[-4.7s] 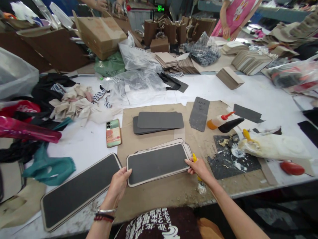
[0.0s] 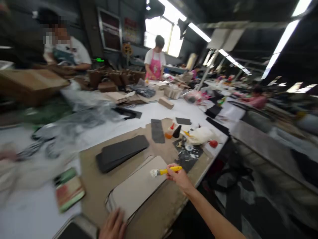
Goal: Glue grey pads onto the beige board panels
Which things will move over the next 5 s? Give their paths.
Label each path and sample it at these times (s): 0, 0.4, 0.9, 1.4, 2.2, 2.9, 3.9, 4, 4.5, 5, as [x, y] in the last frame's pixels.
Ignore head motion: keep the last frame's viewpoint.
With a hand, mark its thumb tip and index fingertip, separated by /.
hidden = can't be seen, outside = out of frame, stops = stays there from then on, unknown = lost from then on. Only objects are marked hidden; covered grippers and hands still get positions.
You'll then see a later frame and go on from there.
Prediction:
yellow-handled glue brush: [166, 171] [131, 191] [165, 159] [130, 188] [169, 172] [133, 217] [160, 172] [158, 172] [143, 179] [126, 212]
beige board panel: [139, 187] [139, 187] [139, 187] [139, 187] [139, 187] [139, 187] [139, 187] [139, 187] [142, 183] [142, 180]
right hand: [167, 169]/[168, 169] [131, 188]/[133, 187] [164, 158]/[165, 159] [129, 188]/[128, 190] [168, 173]/[168, 172] [132, 220]/[130, 220] [161, 170]/[160, 170] [160, 171]/[158, 170] [144, 181]/[139, 180] [126, 214]/[120, 216]

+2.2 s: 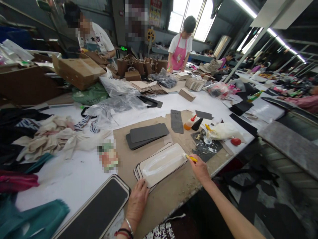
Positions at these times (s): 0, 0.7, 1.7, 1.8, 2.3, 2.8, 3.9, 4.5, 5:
yellow-handled glue brush: [190, 158] [160, 183] [181, 156] [180, 156] [167, 158] [154, 178] [167, 175] [170, 159] [189, 158]
left hand: [146, 188]/[148, 183] [144, 189]/[148, 182] [148, 185]/[146, 182] [148, 184]/[145, 182] [146, 183]/[142, 177] [146, 183]/[140, 178] [148, 181]/[142, 181] [147, 182]/[142, 184] [146, 181]/[142, 185]
right hand: [189, 158]/[188, 158] [159, 185]/[157, 184] [183, 155]/[181, 154] [181, 155]/[179, 154] [167, 160]/[163, 159] [154, 180]/[150, 180] [169, 174]/[167, 175] [171, 159]/[170, 160] [188, 158]/[186, 156]

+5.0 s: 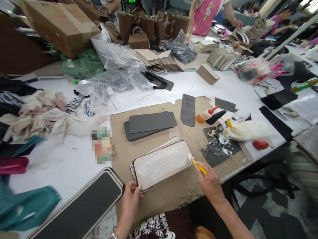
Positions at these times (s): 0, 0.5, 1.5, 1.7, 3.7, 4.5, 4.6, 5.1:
yellow-handled glue brush: [198, 166] [183, 159] [162, 131] [167, 148] [191, 151] stops
grey pad: [153, 121] [153, 121] [151, 124] [150, 137] [162, 167] [166, 164] [164, 164] [163, 165]
left hand: [141, 183]/[136, 184] [141, 182]/[137, 182] [142, 134]/[143, 135] [143, 136]/[141, 130] unknown
right hand: [197, 167]/[195, 162] [183, 156]/[181, 158] [154, 130]/[154, 132] [158, 146]/[158, 149] [188, 150]/[188, 151] [188, 152]/[190, 154] stops

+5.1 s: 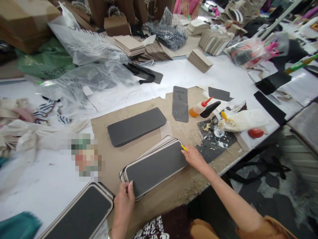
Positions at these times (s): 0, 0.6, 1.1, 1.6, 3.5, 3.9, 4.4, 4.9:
yellow-handled glue brush: [185, 149] [186, 149] [190, 154] [188, 162] hidden [190, 165] [192, 167] [192, 167]
beige board panel: [156, 168] [157, 170] [153, 175] [148, 181] [150, 216] [150, 185] [155, 182] [157, 180]
grey pad: [157, 169] [158, 166] [157, 166] [152, 171] [167, 179] [152, 175] [154, 176] [156, 175]
left hand: [131, 183]/[130, 189] [132, 183]/[131, 189] [125, 197]/[128, 188] [120, 193]/[123, 196] [99, 195]/[122, 180] [118, 201]/[123, 192] [127, 199]/[128, 192] [127, 199]/[128, 193]
right hand: [184, 151]/[185, 152] [184, 150]/[184, 151] [185, 154]/[185, 153] [176, 156]/[180, 159] [208, 214]/[216, 192] [178, 161]/[183, 162] [181, 165]/[183, 166] [180, 164]/[185, 165]

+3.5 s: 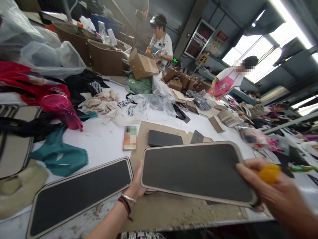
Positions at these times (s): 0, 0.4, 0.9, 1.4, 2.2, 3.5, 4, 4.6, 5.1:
yellow-handled glue brush: [267, 178] [198, 188] [197, 193] [197, 194] [155, 176] [246, 183] [231, 185] [218, 186] [191, 174]
beige board panel: [195, 172] [167, 181] [168, 183] [168, 184] [112, 185] hidden [90, 188] stops
grey pad: [195, 171] [166, 181] [166, 183] [167, 184] [112, 185] hidden [90, 187] stops
left hand: [147, 162]/[158, 164] [151, 175]/[149, 175] [154, 179]/[151, 178] [154, 179]/[150, 179] [70, 199]/[73, 195] unknown
right hand: [225, 172]/[228, 174] [190, 180]/[191, 184] [189, 186]/[190, 188] [188, 186]/[191, 190] [145, 175]/[148, 177] [245, 184]/[245, 183] [234, 186]/[229, 186] [220, 186]/[218, 186] [194, 174]/[191, 173]

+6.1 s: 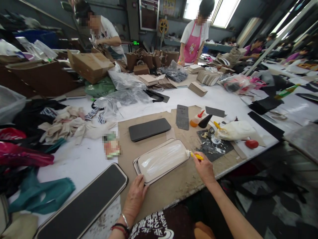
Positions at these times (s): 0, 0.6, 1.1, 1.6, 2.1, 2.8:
yellow-handled glue brush: [195, 155] [181, 150] [149, 166] [155, 175] [161, 158] [171, 169]
right hand: [194, 156]/[193, 155] [180, 152]/[178, 150] [148, 168]/[145, 168] [157, 173]/[155, 173] [163, 156]/[162, 157] [173, 170]/[168, 168]

